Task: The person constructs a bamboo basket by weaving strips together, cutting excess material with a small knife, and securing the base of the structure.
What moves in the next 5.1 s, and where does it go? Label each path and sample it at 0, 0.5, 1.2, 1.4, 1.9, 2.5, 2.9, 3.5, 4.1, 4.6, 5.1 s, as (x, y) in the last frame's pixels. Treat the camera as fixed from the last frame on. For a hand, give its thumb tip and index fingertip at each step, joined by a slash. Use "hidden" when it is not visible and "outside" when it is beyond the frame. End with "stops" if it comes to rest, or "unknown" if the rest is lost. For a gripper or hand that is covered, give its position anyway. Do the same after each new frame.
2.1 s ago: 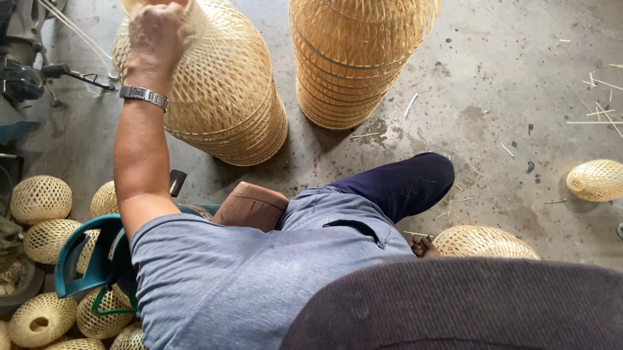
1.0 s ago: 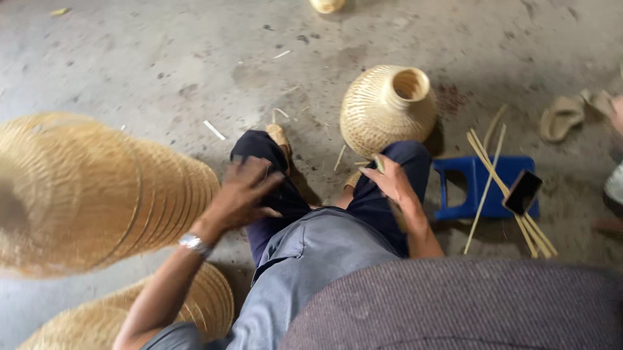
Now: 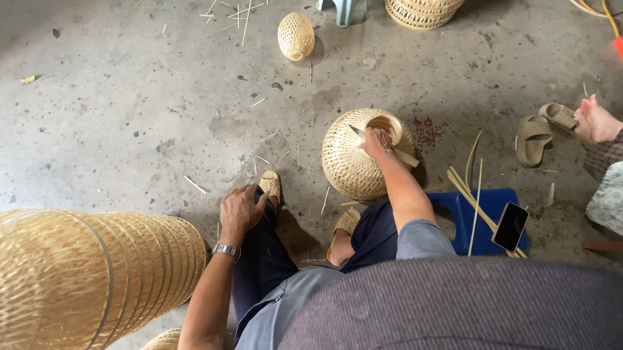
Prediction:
flared woven bamboo basket: (366, 151) (362, 147) (358, 147) (355, 120) (312, 105) (281, 173) (252, 210) (234, 233) (220, 235) (248, 218) (262, 195)
small wooden-handled knife: (386, 148) (380, 148) (383, 145) (395, 135) (389, 154) (405, 182) (379, 193) (358, 204) (347, 212) (377, 205) (399, 206)
left hand: (268, 194)/(256, 186) (270, 192)/(257, 189) (277, 190)/(264, 185) (276, 189)/(263, 184) (226, 171)/(223, 150) (135, 205)/(197, 173) (147, 275)/(227, 206) (156, 290)/(233, 220) (175, 264)/(240, 222) (132, 256)/(194, 222) (158, 215)/(145, 191)
right hand: (357, 143)/(367, 136) (361, 141)/(362, 142) (361, 130)/(361, 136) (372, 120)/(372, 125) (374, 141)/(392, 152) (370, 166)/(392, 175) (345, 186)/(353, 171) (331, 207)/(330, 194) (319, 215)/(318, 197) (341, 201)/(347, 191) (376, 200)/(385, 183)

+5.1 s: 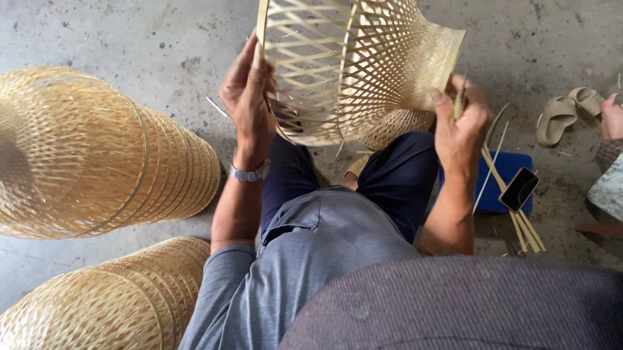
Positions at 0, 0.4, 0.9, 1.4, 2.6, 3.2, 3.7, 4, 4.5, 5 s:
flared woven bamboo basket: (352, 63) (329, 48) (341, 70) (336, 75) (349, 36) (361, 44) (386, 37) (383, 39) (356, 81) (350, 95)
small wooden-handled knife: (459, 102) (467, 102) (449, 97) (439, 89) (432, 120) (425, 126) (446, 106) (451, 116) (453, 125) (386, 158)
left hand: (262, 64)/(255, 40) (245, 6)/outside outside/(256, 7) outside/(268, 11) (253, 51)/(248, 28) (261, 47)/(269, 38) (286, 68)/(261, 41) (264, 27)/(281, 7) (266, 94)/(334, 77) (268, 122)/(323, 91)
right hand: (442, 92)/(451, 82) (390, 97)/(407, 65) (353, 111)/(327, 69) (356, 87)/(315, 82) (416, 91)/(421, 103) (403, 116)/(418, 120) (425, 91)/(434, 99) (430, 103)/(442, 119) (429, 114)/(437, 112) (360, 159)/(357, 135)

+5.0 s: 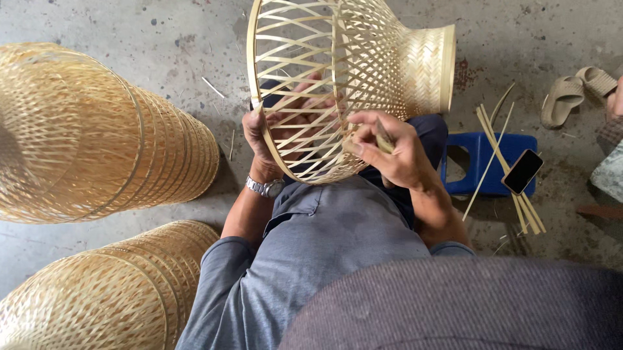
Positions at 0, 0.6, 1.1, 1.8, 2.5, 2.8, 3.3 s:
flared woven bamboo basket: (346, 80) (339, 81) (343, 82) (374, 53) (368, 9) (365, 8) (352, 17)
small wooden-handled knife: (385, 146) (378, 157) (400, 162) (470, 104) (391, 94) (376, 82) (357, 85)
left hand: (258, 111)/(318, 75) (245, 118)/(302, 80) (245, 125)/(303, 87) (239, 64)/(266, 43) (261, 33)/(270, 21) (262, 43)/(271, 33) (244, 52)/(254, 39)
right hand: (357, 147)/(354, 122) (352, 170)/(337, 132) (380, 171)/(367, 137) (442, 86)/(460, 86) (377, 72)/(380, 62) (359, 62)/(366, 50) (345, 72)/(353, 56)

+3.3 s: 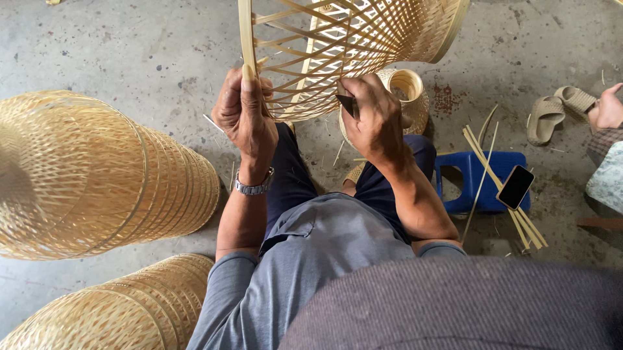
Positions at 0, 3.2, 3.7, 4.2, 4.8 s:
flared woven bamboo basket: (343, 47) (361, 46) (362, 42) (346, 42) (352, 31)
small wooden-handled knife: (350, 105) hidden hidden outside (453, 53)
left hand: (248, 81)/(257, 69) (336, 78)/(331, 76) (339, 83)/(339, 76) (259, 74)/(264, 64) (262, 70)/(271, 55)

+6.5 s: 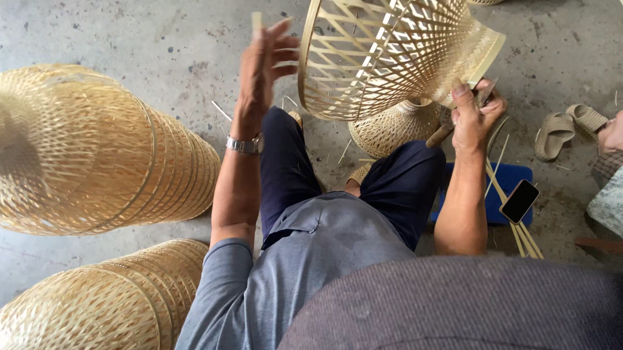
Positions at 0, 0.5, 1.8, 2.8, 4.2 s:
flared woven bamboo basket: (394, 51) (399, 57) (383, 43) (392, 54) (366, 83)
small wooden-handled knife: (461, 115) (460, 125) (449, 113) (473, 113) (455, 131)
left hand: (264, 37)/(283, 30) (249, 53)/(254, 55) (286, 61)/(292, 52) (281, 64)/(321, 48) (285, 116)/(331, 84)
right hand: (458, 85)/(463, 102) (465, 94)/(470, 108) (431, 92)/(437, 106) (446, 98)/(459, 113) (427, 122)/(436, 128)

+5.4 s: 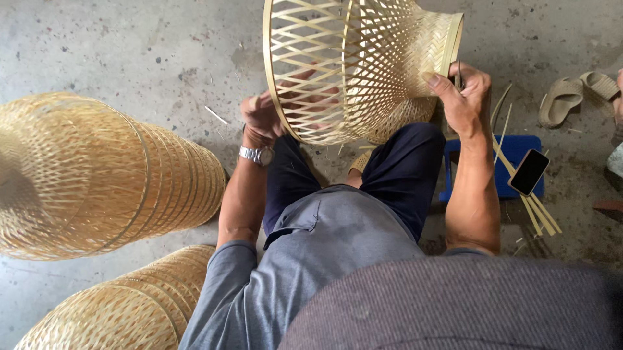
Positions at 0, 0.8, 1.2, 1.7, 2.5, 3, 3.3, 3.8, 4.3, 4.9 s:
flared woven bamboo basket: (358, 60) (338, 75) (350, 45) (365, 36) (376, 28) (382, 30) (375, 35) (378, 37) (370, 43) (370, 46)
small wooden-handled knife: (458, 83) (439, 96) (424, 98) (464, 39) (479, 58) (474, 78) (467, 85) (462, 99) (453, 106) (449, 111)
left hand: (252, 99)/(308, 74) (272, 126)/(312, 87) (248, 57)/(259, 50) (261, 72)/(272, 55) (282, 82)/(264, 44) (278, 86)/(266, 52) (281, 83)/(273, 59) (263, 56)/(268, 38) (265, 52)/(269, 42) (270, 57)/(269, 49)
right hand: (429, 77)/(437, 88) (412, 92)/(424, 102) (400, 90)/(419, 92) (435, 31)/(451, 54) (458, 30)/(460, 39) (456, 46)/(460, 56) (451, 56)/(456, 61) (443, 71)/(450, 83) (436, 79)/(442, 90) (431, 87)/(437, 94)

